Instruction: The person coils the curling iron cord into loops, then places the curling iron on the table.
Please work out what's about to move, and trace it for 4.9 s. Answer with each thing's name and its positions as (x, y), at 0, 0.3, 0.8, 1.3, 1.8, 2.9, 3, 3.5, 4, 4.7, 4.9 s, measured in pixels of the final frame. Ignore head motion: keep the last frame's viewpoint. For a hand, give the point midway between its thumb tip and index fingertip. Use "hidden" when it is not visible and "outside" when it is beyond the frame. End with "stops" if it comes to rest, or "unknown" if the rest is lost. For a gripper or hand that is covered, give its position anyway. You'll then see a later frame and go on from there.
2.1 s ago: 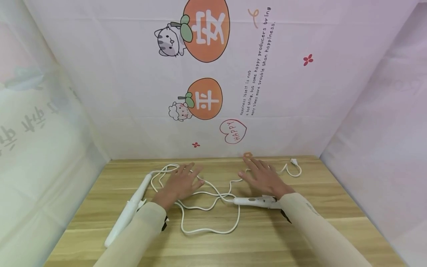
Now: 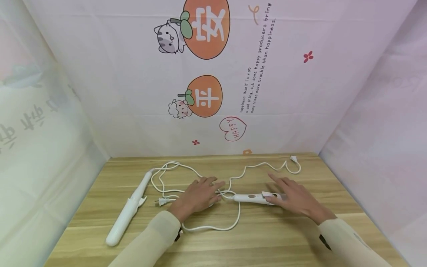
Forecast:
white curling iron with cord: (263, 199) (263, 199) (263, 199) (263, 199) (264, 197) (250, 197) (249, 197) (243, 194) (242, 191) (243, 189) (247, 182)
left hand: (227, 190) (228, 194) (229, 198) (229, 196) (228, 196) (221, 197) (219, 198) (207, 192) (201, 192) (196, 189) (193, 183)
right hand: (273, 185) (274, 191) (277, 200) (280, 202) (281, 201) (270, 199) (268, 199) (265, 195) (267, 191) (269, 189) (272, 185)

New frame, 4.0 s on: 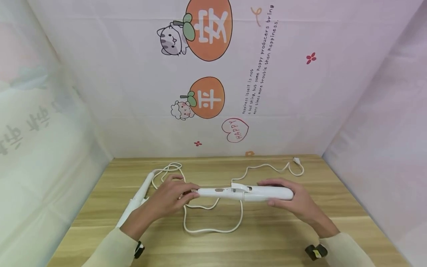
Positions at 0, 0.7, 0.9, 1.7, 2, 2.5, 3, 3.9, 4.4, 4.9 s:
white curling iron with cord: (244, 193) (245, 191) (249, 184) (253, 180) (249, 197) (251, 190) (251, 182) (248, 207) (252, 198) (252, 189)
left hand: (203, 193) (198, 190) (195, 184) (213, 193) (211, 186) (212, 186) (214, 191) (208, 183) (211, 194) (216, 199)
right hand: (269, 193) (271, 191) (274, 187) (276, 184) (274, 197) (277, 192) (277, 187) (274, 207) (279, 199) (276, 192)

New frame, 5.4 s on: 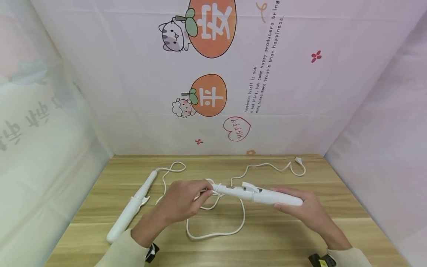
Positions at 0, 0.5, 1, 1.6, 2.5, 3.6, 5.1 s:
white curling iron with cord: (255, 194) (251, 210) (253, 201) (252, 186) (245, 207) (249, 190) (248, 211)
right hand: (278, 197) (279, 209) (281, 201) (276, 190) (271, 206) (274, 193) (276, 210)

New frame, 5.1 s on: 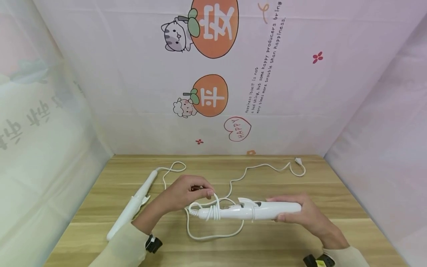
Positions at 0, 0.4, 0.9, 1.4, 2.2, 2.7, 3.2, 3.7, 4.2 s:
white curling iron with cord: (249, 211) (249, 198) (249, 186) (253, 184) (246, 209) (248, 201) (246, 184) (249, 183) (246, 200)
right hand: (277, 210) (276, 199) (273, 189) (274, 189) (273, 208) (275, 202) (269, 189) (270, 188) (267, 201)

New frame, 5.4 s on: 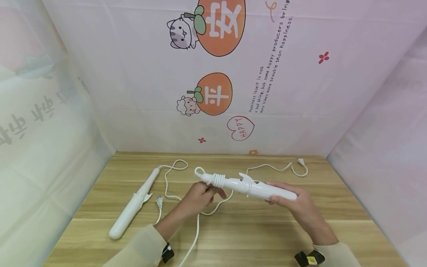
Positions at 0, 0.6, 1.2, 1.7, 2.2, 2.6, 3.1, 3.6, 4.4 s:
white curling iron with cord: (249, 188) (247, 183) (249, 189) (243, 212) (247, 195) (246, 184) (250, 178) (245, 193) (243, 213)
left hand: (227, 187) (226, 194) (220, 188) (219, 194) (221, 188) (227, 188) (228, 191) (220, 186) (225, 202)
right hand: (273, 192) (269, 187) (271, 192) (270, 209) (274, 198) (270, 189) (270, 183) (267, 194) (272, 209)

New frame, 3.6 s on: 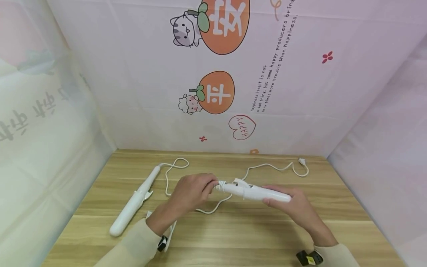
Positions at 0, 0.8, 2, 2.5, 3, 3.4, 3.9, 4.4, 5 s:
white curling iron with cord: (246, 192) (245, 213) (249, 180) (242, 194) (242, 212) (246, 207) (246, 187) (251, 178) (241, 204)
left hand: (221, 185) (226, 202) (230, 192) (221, 189) (224, 202) (229, 198) (231, 191) (231, 192) (223, 198)
right hand: (268, 193) (273, 209) (270, 185) (264, 196) (270, 209) (275, 205) (272, 191) (274, 184) (264, 203)

